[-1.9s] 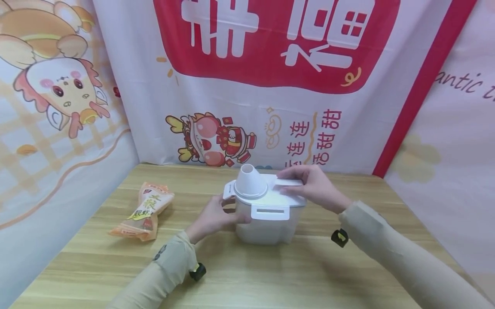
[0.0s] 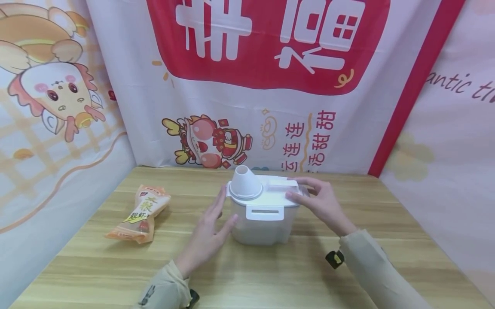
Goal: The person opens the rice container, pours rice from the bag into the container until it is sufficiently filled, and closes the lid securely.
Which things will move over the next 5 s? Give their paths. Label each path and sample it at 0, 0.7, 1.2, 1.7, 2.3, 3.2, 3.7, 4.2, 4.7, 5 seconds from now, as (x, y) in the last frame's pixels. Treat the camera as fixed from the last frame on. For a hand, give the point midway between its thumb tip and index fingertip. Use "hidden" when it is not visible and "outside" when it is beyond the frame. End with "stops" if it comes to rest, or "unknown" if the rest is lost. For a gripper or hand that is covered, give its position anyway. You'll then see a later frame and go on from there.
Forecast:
left hand: (228, 200) (229, 201) (229, 202) (228, 203) (229, 203) (230, 203) (229, 203) (228, 188) (235, 182) (235, 183)
right hand: (285, 187) (286, 186) (286, 186) (285, 186) (285, 186) (285, 186) (285, 186) (292, 183) (298, 188) (298, 189)

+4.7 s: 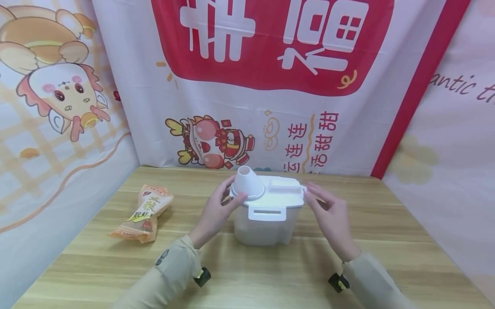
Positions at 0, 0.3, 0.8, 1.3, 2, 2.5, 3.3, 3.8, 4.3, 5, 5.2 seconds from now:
right hand: (301, 189) (301, 190) (300, 191) (300, 193) (298, 195) (300, 196) (299, 196) (299, 196) (298, 197) (297, 194) (296, 180)

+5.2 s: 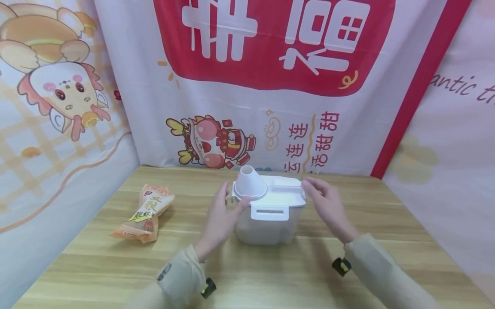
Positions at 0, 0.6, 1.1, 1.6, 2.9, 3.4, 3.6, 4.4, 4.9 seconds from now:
left hand: (236, 187) (248, 204) (244, 186) (247, 174) (240, 183) (243, 187) (243, 186) (245, 184) (248, 180)
right hand: (298, 179) (282, 176) (288, 184) (284, 202) (272, 213) (274, 212) (278, 206) (285, 194) (285, 189)

